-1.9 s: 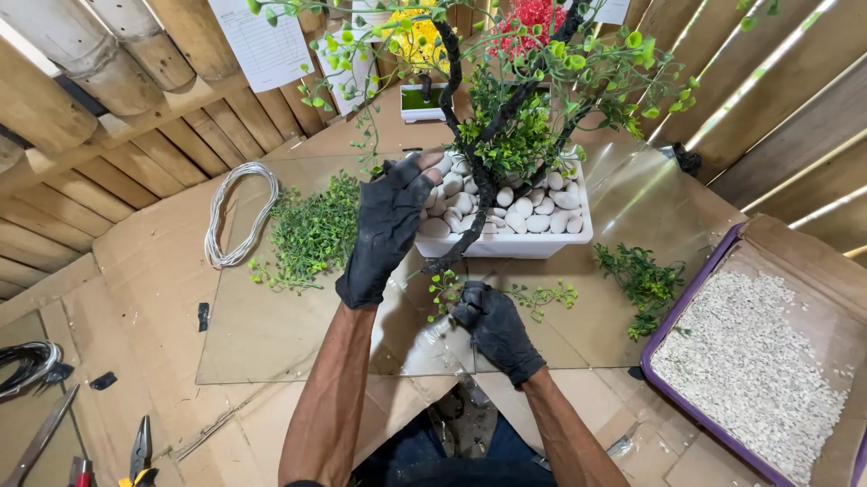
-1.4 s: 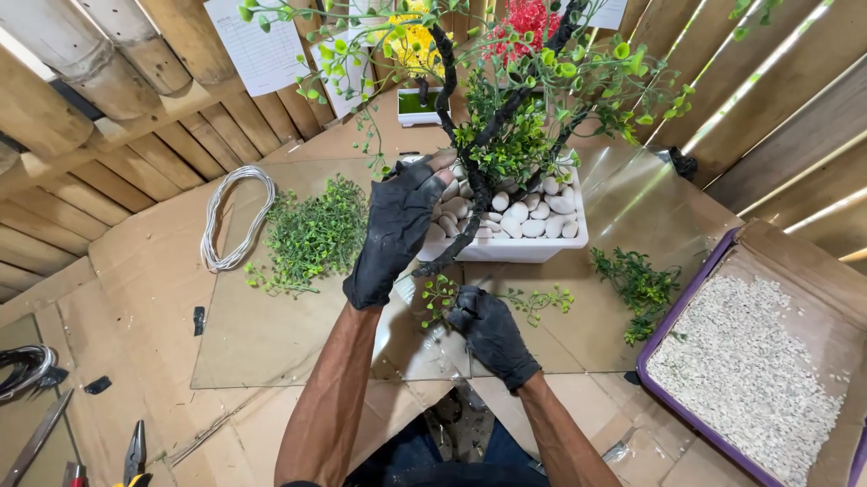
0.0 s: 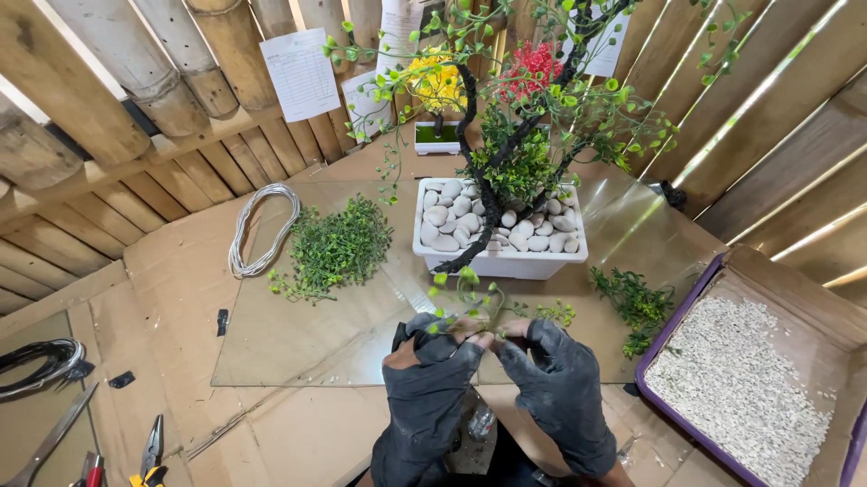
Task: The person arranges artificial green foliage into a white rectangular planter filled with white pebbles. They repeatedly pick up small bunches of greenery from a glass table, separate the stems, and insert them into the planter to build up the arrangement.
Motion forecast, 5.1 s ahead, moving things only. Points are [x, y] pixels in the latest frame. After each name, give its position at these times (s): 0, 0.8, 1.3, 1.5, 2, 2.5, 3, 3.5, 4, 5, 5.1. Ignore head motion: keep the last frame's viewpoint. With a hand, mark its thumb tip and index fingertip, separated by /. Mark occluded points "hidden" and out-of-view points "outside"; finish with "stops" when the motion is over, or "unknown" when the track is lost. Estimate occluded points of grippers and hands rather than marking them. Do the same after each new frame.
round-leaf artificial green sprig: [467, 303] [481, 317] [477, 310] [477, 317] [486, 324] [353, 268] [363, 194] [395, 182] [406, 160] [461, 195] [466, 191]
left hand: [482, 341]/[479, 342] [495, 355]/[462, 350] [499, 348]/[488, 330] [492, 351]/[477, 328] [484, 349]/[463, 334] [411, 276]/[376, 270] [413, 216]/[375, 246] [437, 204]/[427, 203] [438, 197]/[445, 181] [458, 209]/[456, 186] [447, 198]/[454, 186]
right hand: [501, 357]/[504, 330] [520, 352]/[504, 334] [525, 359]/[501, 349] [515, 357]/[513, 341] [511, 353]/[525, 339] [488, 357]/[500, 356] [484, 356]/[485, 344] stops

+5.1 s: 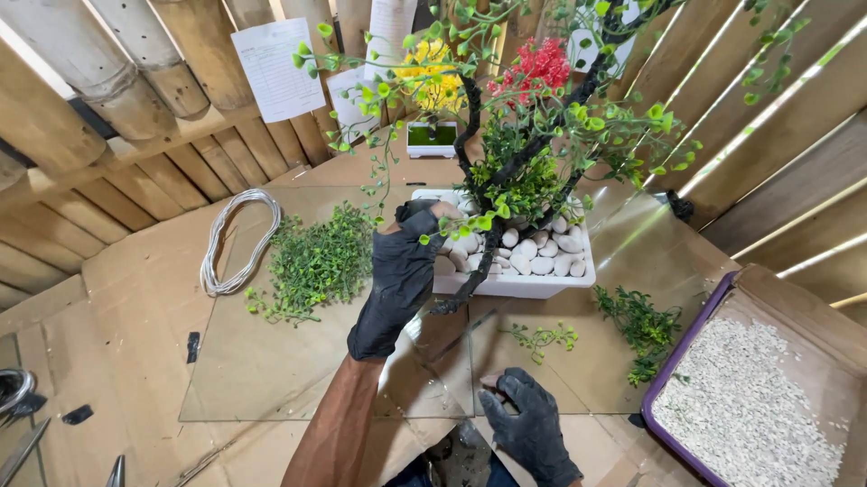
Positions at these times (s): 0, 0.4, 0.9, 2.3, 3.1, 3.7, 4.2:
round-leaf artificial green sprig: [470, 219] [494, 171] [440, 180] [458, 195] [530, 214] [532, 182] [533, 156]
left hand: [449, 226]/[457, 214] [453, 235]/[456, 210] [433, 239]/[426, 218] [448, 240]/[456, 240] [468, 216]/[471, 193] [480, 171]/[471, 153] [488, 154]/[481, 130]
right hand: [486, 391]/[486, 381] [485, 394]/[497, 399] [483, 394]/[487, 385] [530, 356]/[528, 374] [480, 211]/[499, 200] [482, 167]/[500, 164] [498, 178]/[505, 158]

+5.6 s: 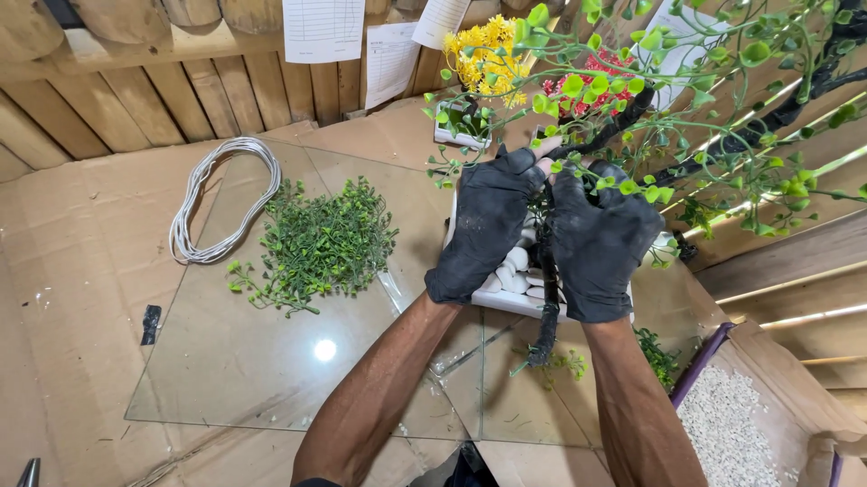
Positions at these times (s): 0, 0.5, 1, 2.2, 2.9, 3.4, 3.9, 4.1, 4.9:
round-leaf artificial green sprig: [604, 179] [608, 161] [595, 175] [583, 189] [586, 166] [611, 195] [602, 236] stops
left hand: [552, 180]/[549, 144] [552, 158]/[549, 132] [541, 185]/[540, 158] [567, 171]/[561, 144] [534, 181]/[534, 166] [520, 181]/[511, 145] [505, 266]/[503, 233] [488, 331]/[486, 296] [449, 367]/[451, 349]
right hand: [564, 176]/[584, 183] [562, 170]/[578, 185] [560, 174]/[578, 173] [555, 163]/[572, 168] [547, 164]/[572, 165] [609, 206]/[643, 174] [621, 378]/[630, 352] [601, 399]/[597, 379] [576, 402]/[578, 392]

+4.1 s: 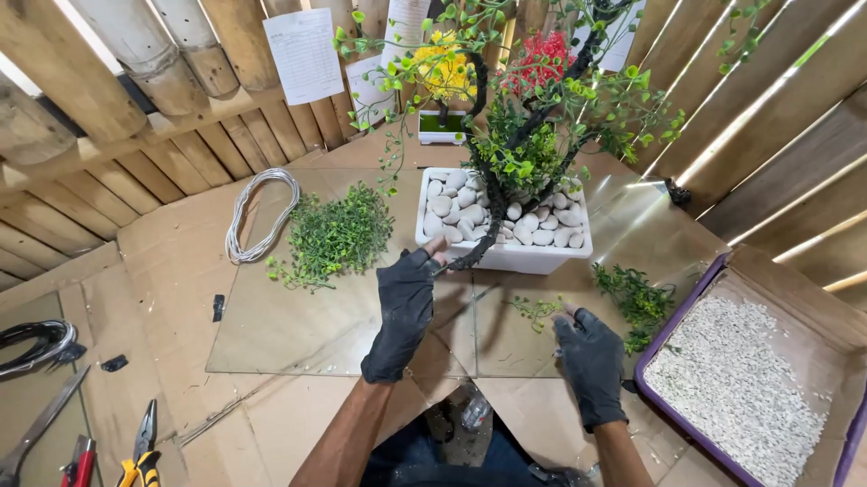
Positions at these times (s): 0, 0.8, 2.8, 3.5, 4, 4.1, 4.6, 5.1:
small round-leaf artificial green sprig: [536, 310] [536, 310] [569, 322] [540, 327] [523, 312] [515, 314] [398, 251] [438, 165]
left hand: [440, 261]/[437, 236] [440, 313]/[442, 300] [517, 344]/[531, 326] [496, 343]/[506, 326] [496, 346]/[497, 326] [491, 348]/[491, 328] [432, 276]/[433, 261] [436, 208]/[453, 191]
right hand: [561, 314]/[563, 302] [560, 334]/[562, 325] [541, 334]/[555, 345] [520, 343]/[524, 344] [518, 338]/[530, 328] [521, 337]/[530, 325] [524, 340]/[526, 331] [526, 339]/[525, 331]

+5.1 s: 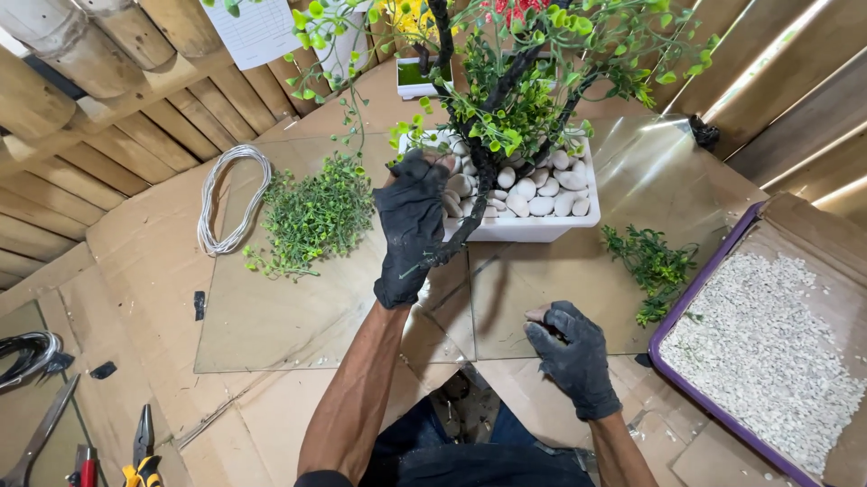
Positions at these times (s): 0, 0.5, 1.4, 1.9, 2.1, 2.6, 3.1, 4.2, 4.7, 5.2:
small round-leaf artificial green sprig: [417, 133] [422, 109] [416, 109] [413, 108] [413, 115] [423, 126] [424, 131] [485, 154] [488, 161] [502, 158]
left hand: [419, 183]/[437, 162] [486, 185]/[462, 146] [477, 184]/[468, 154] [471, 185]/[455, 151] [410, 170]/[440, 150] [407, 169]/[440, 151] [411, 164]/[443, 150] [474, 168]/[463, 137] [445, 184]/[467, 145] [410, 170]/[471, 164]
right hand: [530, 325]/[528, 315] [528, 325]/[526, 317] [526, 324]/[522, 316] [525, 324]/[523, 315] [525, 324]/[523, 316] [525, 323]/[522, 315] [525, 322]/[523, 314] [474, 174]/[490, 175] [477, 181]/[491, 149] [476, 175]/[495, 131]

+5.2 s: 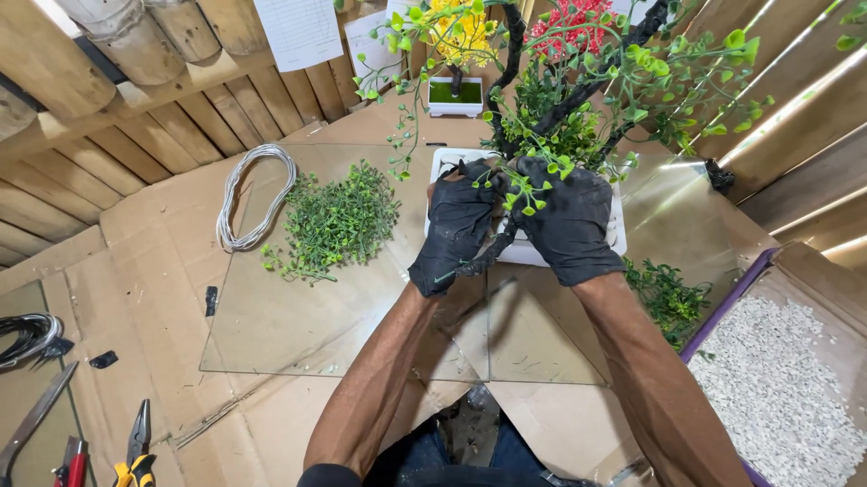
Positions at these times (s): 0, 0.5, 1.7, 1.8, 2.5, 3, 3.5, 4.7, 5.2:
small round-leaf artificial green sprig: [528, 184] [523, 171] [525, 167] [526, 163] [535, 174] [532, 184] stops
left hand: [434, 187]/[495, 187] [453, 178]/[493, 160] [503, 184]/[483, 208] [501, 179]/[483, 199] [513, 193]/[510, 182] [516, 198]/[512, 180] [494, 174]/[497, 155] [423, 322]/[429, 304] [288, 288]/[310, 267]
right hand: [503, 199]/[525, 158] [509, 184]/[531, 157] [505, 176]/[533, 152] [507, 176]/[526, 159] [504, 184]/[533, 149] [498, 191]/[526, 153] [522, 197]/[534, 164] [549, 333]/[558, 334] [547, 333]/[555, 329]

